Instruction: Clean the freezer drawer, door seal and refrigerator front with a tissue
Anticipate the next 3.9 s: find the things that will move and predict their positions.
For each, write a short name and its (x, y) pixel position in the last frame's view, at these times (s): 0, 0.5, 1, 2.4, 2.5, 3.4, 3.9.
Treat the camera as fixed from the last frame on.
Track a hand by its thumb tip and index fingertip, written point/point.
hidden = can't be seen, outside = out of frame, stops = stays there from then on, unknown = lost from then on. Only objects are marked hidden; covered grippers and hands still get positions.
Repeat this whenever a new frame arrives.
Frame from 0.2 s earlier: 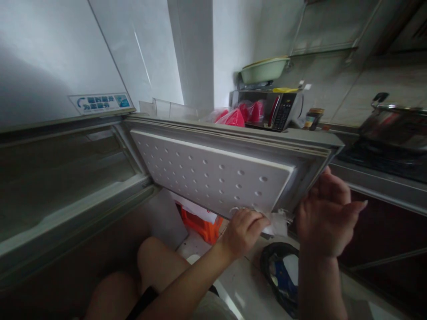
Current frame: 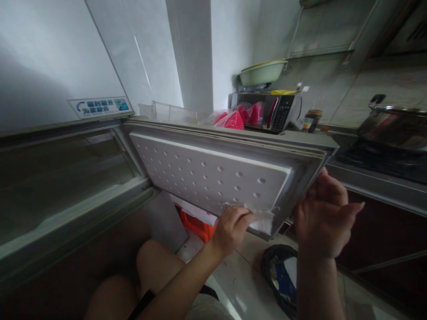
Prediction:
white tissue: (258, 218) (156, 174) (154, 171) (158, 164) (141, 163) (160, 160) (266, 198)
silver freezer compartment door: (208, 177) (215, 180) (216, 179) (216, 180) (217, 180) (211, 181) (208, 180)
left hand: (245, 218)/(256, 217) (158, 176)/(154, 174) (154, 171)/(151, 172) (157, 166)/(153, 165) (144, 164)/(140, 164) (163, 162)/(159, 162) (264, 208)/(265, 209)
right hand: (365, 201)/(328, 181) (365, 203)/(328, 183) (362, 203)/(328, 184) (362, 204)/(329, 187) (358, 204)/(327, 187) (349, 204)/(328, 187) (347, 203)/(324, 188)

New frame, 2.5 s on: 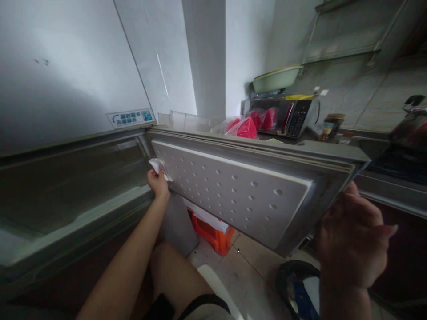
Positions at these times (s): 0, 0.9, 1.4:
white tissue: (159, 168) (177, 165) (283, 208)
left hand: (162, 169)/(159, 168) (180, 168)/(176, 167) (281, 219)/(282, 221)
right hand: (393, 222)/(353, 201) (382, 222)/(354, 201) (379, 220)/(349, 201)

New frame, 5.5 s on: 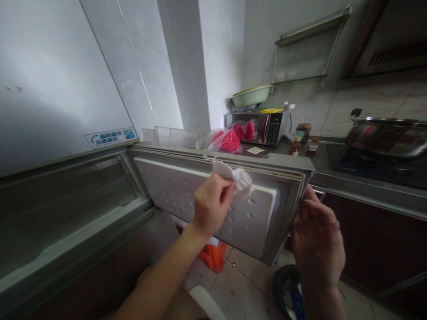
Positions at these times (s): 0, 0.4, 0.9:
white tissue: (236, 179) (287, 202) (273, 226)
left hand: (232, 184)/(230, 188) (289, 206)/(278, 218) (272, 231)/(269, 238)

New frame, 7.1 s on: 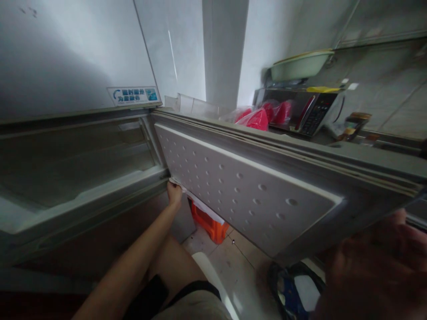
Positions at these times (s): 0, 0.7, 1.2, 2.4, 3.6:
white tissue: (177, 184) (214, 215) (208, 211) (275, 258) (292, 262)
silver freezer compartment door: (234, 182) (229, 182) (228, 183) (228, 176) (228, 175)
left hand: (180, 182)/(179, 177) (217, 213)/(215, 207) (218, 215)/(216, 207) (271, 263)/(271, 256) (283, 261)/(285, 268)
right hand: outside/(408, 234) (410, 253)/(398, 229) (404, 253)/(397, 234) outside/(413, 236) outside/(388, 196)

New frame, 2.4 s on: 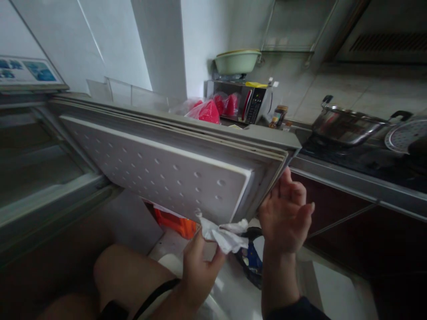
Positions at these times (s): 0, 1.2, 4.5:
white tissue: (223, 235) (240, 232) (164, 111)
left hand: (220, 240)/(220, 234) (233, 234)/(236, 238) (153, 112)/(158, 121)
right hand: (311, 202)/(291, 188) (305, 186)/(282, 164) unknown

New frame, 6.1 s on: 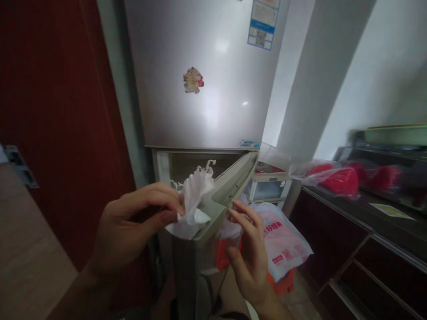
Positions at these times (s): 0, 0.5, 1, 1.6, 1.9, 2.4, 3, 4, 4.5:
white tissue: (192, 204) (138, 225) (125, 183) (139, 252) (139, 245) (145, 204) (153, 183) (152, 169) (151, 171)
silver freezer compartment door: (223, 227) (213, 212) (208, 203) (208, 196) (208, 194) (207, 192) (207, 181) stops
left hand: (180, 209)/(179, 217) (140, 229)/(137, 227) (131, 195)/(125, 196) (143, 253)/(141, 255) (142, 244)/(140, 246) (149, 207)/(148, 208) (159, 183)/(157, 185) (155, 168)/(154, 172) (156, 173)/(155, 178)
right hand: (228, 249)/(230, 216) (190, 213)/(187, 190) (179, 202)/(171, 180) (173, 194)/(164, 175) (170, 191)/(163, 171) (174, 184)/(165, 167) (170, 169)/(164, 156) (192, 227)/(183, 223) unknown

